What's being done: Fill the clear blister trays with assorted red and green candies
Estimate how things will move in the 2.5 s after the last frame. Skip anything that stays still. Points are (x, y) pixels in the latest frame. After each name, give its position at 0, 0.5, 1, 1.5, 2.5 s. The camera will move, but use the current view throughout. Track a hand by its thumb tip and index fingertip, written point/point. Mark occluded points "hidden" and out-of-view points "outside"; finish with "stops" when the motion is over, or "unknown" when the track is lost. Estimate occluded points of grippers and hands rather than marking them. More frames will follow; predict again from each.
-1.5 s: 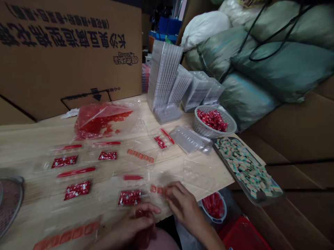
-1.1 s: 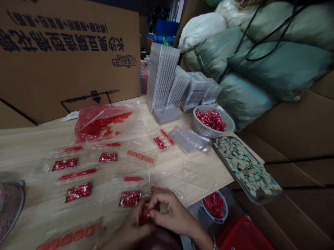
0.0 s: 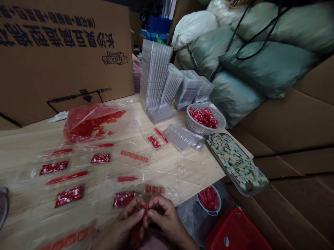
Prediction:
handful of red candies: (137, 229) (141, 232) (144, 223) (144, 236) (141, 233)
orange-red square candy: (146, 208) (149, 218) (152, 220) (154, 218) (169, 190)
left hand: (147, 208)/(144, 208) (149, 210)/(149, 216) (154, 224)/(151, 226) (155, 220)/(151, 225) (142, 198)/(155, 220)
right hand: (148, 212)/(148, 211) (153, 222)/(154, 223) (151, 223)/(155, 225) (154, 226)/(154, 216) (149, 221)/(143, 221)

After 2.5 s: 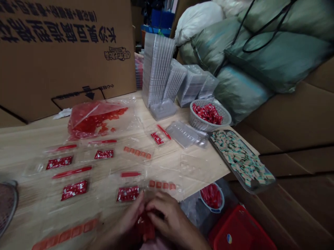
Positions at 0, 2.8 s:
handful of red candies: (146, 226) (148, 216)
left hand: (146, 192)/(159, 215) (157, 201)/(160, 198)
right hand: (153, 215)/(147, 216) (179, 196)/(175, 194)

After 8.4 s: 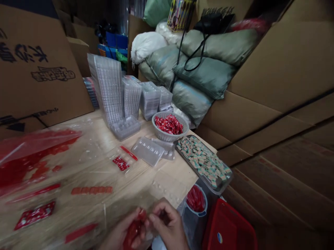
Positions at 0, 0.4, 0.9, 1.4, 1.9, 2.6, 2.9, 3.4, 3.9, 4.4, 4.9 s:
handful of red candies: (133, 231) (130, 222) (135, 209) (139, 198) (142, 189) (145, 197) (147, 209) (148, 210) (145, 191) (141, 197) (142, 201)
orange-red square candy: (142, 215) (141, 217) (140, 219) (161, 203) (159, 178) (161, 173) stops
orange-red square candy: hidden hidden hidden hidden hidden (158, 189) (158, 203) (159, 202) (166, 188) (161, 181) (164, 178)
left hand: (144, 209)/(144, 221) (132, 205)/(137, 204) unknown
right hand: (149, 220)/(152, 224) (137, 237)/(133, 235) (141, 225)/(142, 227) (156, 214)/(158, 211) (156, 184)/(153, 185) (154, 193)/(155, 194) (157, 204)/(157, 210) (156, 209)/(156, 207) (162, 196)/(163, 195) (162, 184)/(158, 183) (153, 202)/(148, 200)

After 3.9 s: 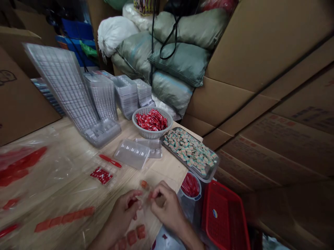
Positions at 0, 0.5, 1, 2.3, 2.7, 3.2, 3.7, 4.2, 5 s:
handful of red candies: (131, 204) (128, 211) (127, 218) (138, 231) (129, 226) (124, 233) (129, 235) (134, 234) (134, 232)
orange-red square candy: (152, 197) (148, 187) stops
orange-red square candy: hidden hidden hidden (140, 220) (154, 191) stops
orange-red square candy: hidden hidden hidden hidden hidden hidden (135, 235) (139, 232) (161, 192)
left hand: (143, 202)/(143, 197) (141, 195)/(139, 193) (135, 188)/(145, 199) (146, 217)/(141, 222) (144, 207)/(138, 206) (124, 196)/(132, 200) (137, 224)/(135, 206) (142, 233)/(141, 210) (138, 211)/(138, 209)
right hand: (152, 203)/(152, 203) (152, 188)/(146, 189) (141, 216)/(134, 216) (143, 223)/(143, 219) (157, 194)/(152, 196) (154, 203)/(149, 200) (136, 231)/(140, 232) (139, 236)/(141, 234) (164, 194)/(161, 195)

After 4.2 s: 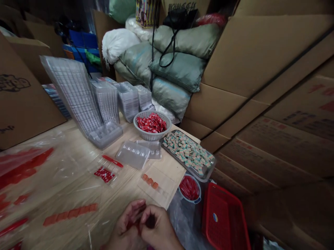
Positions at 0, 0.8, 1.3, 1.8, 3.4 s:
orange-red square candy: (139, 224) (160, 190) stops
orange-red square candy: hidden hidden (144, 222) (145, 231) (166, 194)
left hand: (143, 225)/(142, 204) (139, 205)/(139, 204) (142, 217)/(142, 207) unknown
right hand: (140, 229)/(141, 227) (163, 192)/(161, 193) (144, 227)/(143, 225) (148, 226)/(148, 230) (168, 194)/(167, 197)

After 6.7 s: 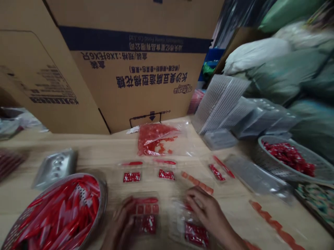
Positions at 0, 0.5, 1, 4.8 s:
left hand: (131, 219)/(136, 205) (129, 236)/(133, 219) (128, 237)/(130, 226) (180, 233)/(185, 212)
right hand: (187, 197)/(184, 201) outside/(141, 205) (155, 249)/(153, 228) outside/(320, 207)

